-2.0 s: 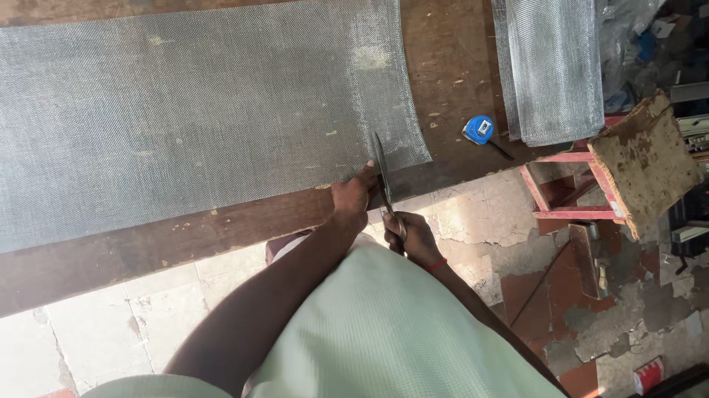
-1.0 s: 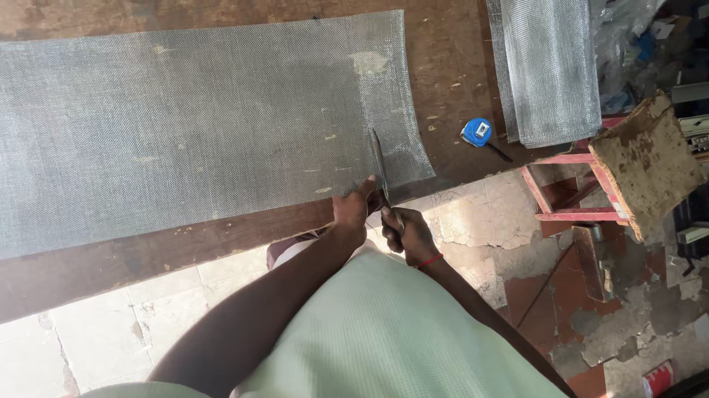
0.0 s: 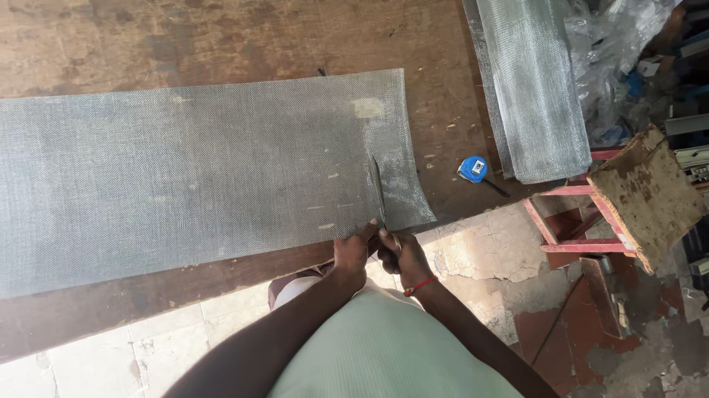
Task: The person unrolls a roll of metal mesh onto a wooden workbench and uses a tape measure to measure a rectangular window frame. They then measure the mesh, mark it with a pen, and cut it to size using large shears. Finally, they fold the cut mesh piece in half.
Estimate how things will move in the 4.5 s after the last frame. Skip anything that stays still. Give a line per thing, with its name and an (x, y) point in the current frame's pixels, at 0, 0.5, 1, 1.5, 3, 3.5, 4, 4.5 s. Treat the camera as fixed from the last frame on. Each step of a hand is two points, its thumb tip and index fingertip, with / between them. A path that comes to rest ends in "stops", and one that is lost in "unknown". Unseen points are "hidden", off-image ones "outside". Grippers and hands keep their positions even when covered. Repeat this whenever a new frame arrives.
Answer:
large rectangular metal mesh sheet: (205, 175) (198, 178) (177, 163) (181, 162) (174, 180) (176, 174) (204, 181) (196, 179)
large brass-handled shears: (382, 214) (381, 217) (398, 252) (408, 246) (370, 181) (365, 181) stops
left hand: (373, 223)/(371, 223) (373, 227)/(371, 228) (348, 197)/(347, 204) (344, 195)/(353, 195) (364, 225)/(368, 222) (325, 100)/(316, 70) (327, 87)/(324, 85) (325, 85)/(322, 85)
right hand: (383, 229)/(380, 247) (378, 233)/(377, 251) (410, 287)/(416, 301) (418, 269)/(417, 284) (371, 193)/(362, 201) (364, 197)/(364, 211) (365, 199)/(364, 212) (363, 200)/(367, 218)

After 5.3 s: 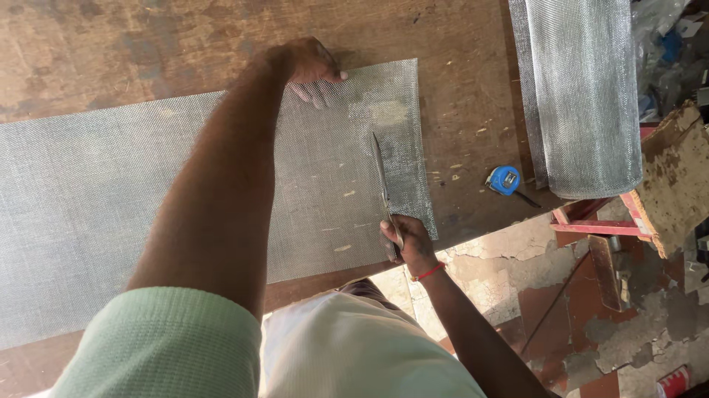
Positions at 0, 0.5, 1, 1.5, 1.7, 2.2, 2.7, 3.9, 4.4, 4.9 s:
large rectangular metal mesh sheet: (194, 199) (189, 200) (180, 202) (177, 196) (176, 198) (163, 207) (159, 207) (157, 214) (163, 218) (161, 225)
large brass-handled shears: (384, 197) (383, 191) (381, 175) (380, 173) (380, 172) (371, 148) (370, 146) (368, 131) (445, 165) (469, 175)
narrow metal mesh strip: hidden hidden hidden hidden hidden hidden hidden (394, 148) (394, 148) (417, 165)
left hand: (347, 77)/(337, 73) (347, 81)/(340, 77) (347, 77)/(337, 74) (352, 63)/(339, 68) (351, 63)/(340, 67) (345, 69)/(334, 68) (347, 65)/(336, 71) (344, 69)/(332, 65) (342, 66)/(332, 66) (333, 73)/(332, 61)
right hand: (383, 221)/(386, 237) (384, 214)/(388, 227) (382, 193)/(380, 206) (377, 196)/(383, 215) (379, 194)/(382, 211) (371, 164)/(374, 183) (369, 166)/(375, 187) (364, 157)/(370, 178) (432, 190)/(433, 194) (418, 244)/(424, 195)

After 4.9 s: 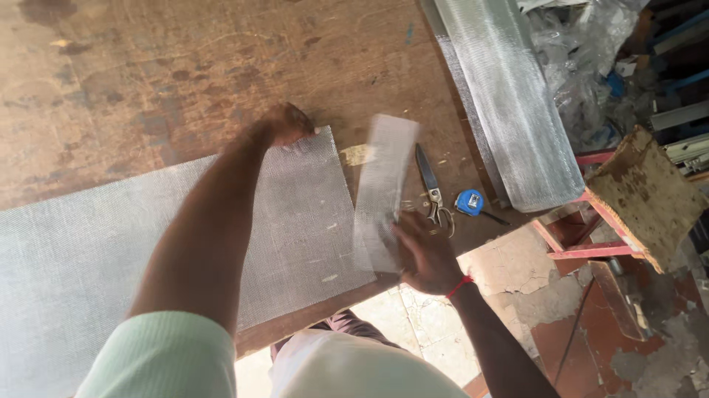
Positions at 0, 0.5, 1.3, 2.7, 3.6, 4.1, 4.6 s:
large rectangular metal mesh sheet: (177, 263) (149, 299) stops
large brass-handled shears: (434, 195) (434, 195) (434, 195) (434, 195) (428, 189) (401, 279) (371, 308)
narrow metal mesh strip: (383, 193) (403, 207) hidden hidden hidden hidden hidden
left hand: (312, 136)/(312, 127) (264, 234)/(253, 212) (260, 298)/(228, 275) (261, 299)/(230, 272) (299, 303)/(273, 271) (294, 303)/(276, 278) (298, 300)/(281, 277)
right hand: (402, 265)/(398, 221) (395, 232)/(391, 208) unknown

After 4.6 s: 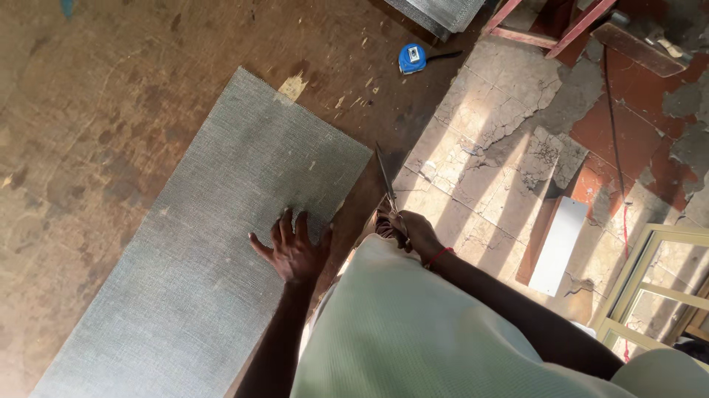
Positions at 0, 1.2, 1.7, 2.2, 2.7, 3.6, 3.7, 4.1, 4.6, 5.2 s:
large rectangular metal mesh sheet: (188, 282) (188, 282) (184, 268) (102, 174) (137, 120) (160, 126) (160, 126) (160, 126) (160, 126) (165, 107)
large brass-handled shears: (391, 197) (377, 187) (419, 181) (421, 181) (398, 198) (388, 188) (387, 191) (386, 191) (386, 188) (422, 173)
left hand: (327, 225)/(302, 216) (332, 225)/(303, 216) (306, 216)/(261, 199) (266, 200)/(241, 154) (345, 253)/(310, 204) (350, 250)/(319, 209) (350, 249)/(319, 209) (350, 249)/(320, 208) (347, 252)/(315, 213) (267, 229)/(216, 185)
right hand: (393, 211)/(395, 229) (372, 200)/(381, 220) (412, 188)/(407, 206) (415, 196)/(412, 210) (402, 215)/(403, 230) (388, 208)/(398, 224) (387, 207)/(396, 224) (385, 206)/(394, 224) (392, 203)/(394, 215) (414, 192)/(411, 204)

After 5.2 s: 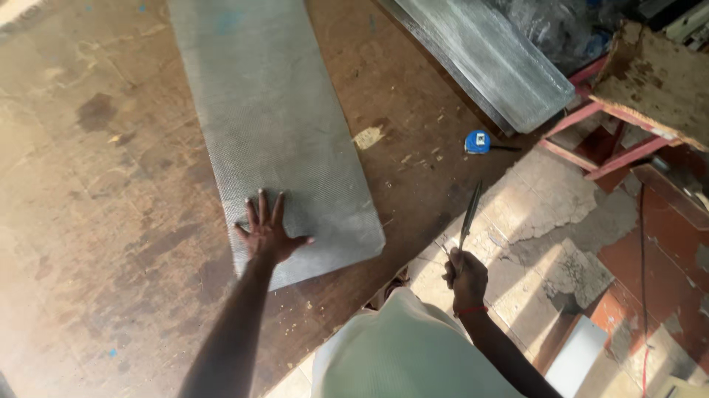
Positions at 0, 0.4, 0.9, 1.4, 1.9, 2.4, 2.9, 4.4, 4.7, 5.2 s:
large rectangular metal mesh sheet: (271, 122) (201, 237) (241, 250) (244, 247) (244, 247) (244, 247) (245, 254) (276, 120) stops
large brass-handled shears: (464, 234) (445, 242) (436, 249) (431, 231) (430, 232) (430, 233) (454, 236) (422, 248) (419, 253) (417, 252)
left hand: (312, 245)/(282, 195) (205, 247)/(189, 221) (353, 278)/(332, 230) (355, 278)/(336, 234) (354, 279)/(336, 233) (355, 279)/(337, 235) (339, 249)/(296, 225) (400, 251)/(407, 205) (412, 243)/(413, 199) (419, 239)/(417, 201)
right hand: (455, 249)/(449, 259) (444, 258)/(439, 270) (436, 263)/(436, 281) (429, 239)/(428, 258) (430, 241)/(428, 259) (424, 246)/(428, 261) (448, 249)/(444, 267) (423, 264)/(423, 280) (418, 267)/(421, 279) (416, 262)/(419, 275)

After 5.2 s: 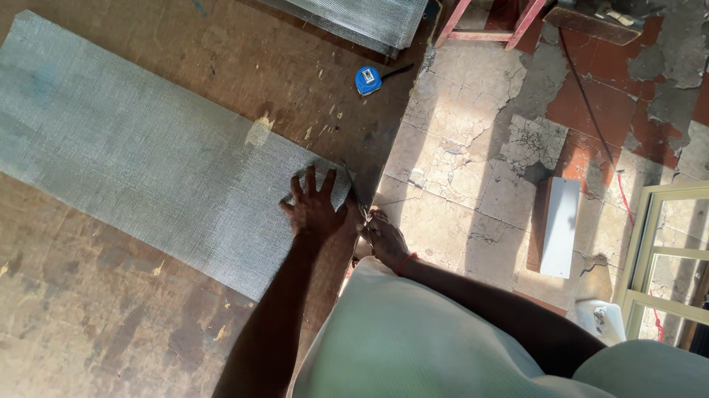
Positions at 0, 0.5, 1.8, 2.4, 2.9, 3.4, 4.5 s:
large rectangular metal mesh sheet: (150, 155) (150, 155) (150, 155) (155, 145) (174, 166) (183, 177) (188, 172)
large brass-handled shears: (363, 213) (362, 215) (371, 170) (344, 100) stops
left hand: (350, 205)/(332, 170) (349, 211)/(331, 172) (273, 269)/(246, 255) (267, 281)/(245, 282) (260, 287)/(240, 283) (278, 302)/(271, 300) (278, 292)/(275, 287)
right hand: (360, 227)/(370, 236) (360, 227)/(367, 238) (373, 186)/(383, 187) (330, 225)/(310, 202) (300, 270)/(276, 255) (288, 282)/(275, 277) (293, 272)/(286, 269)

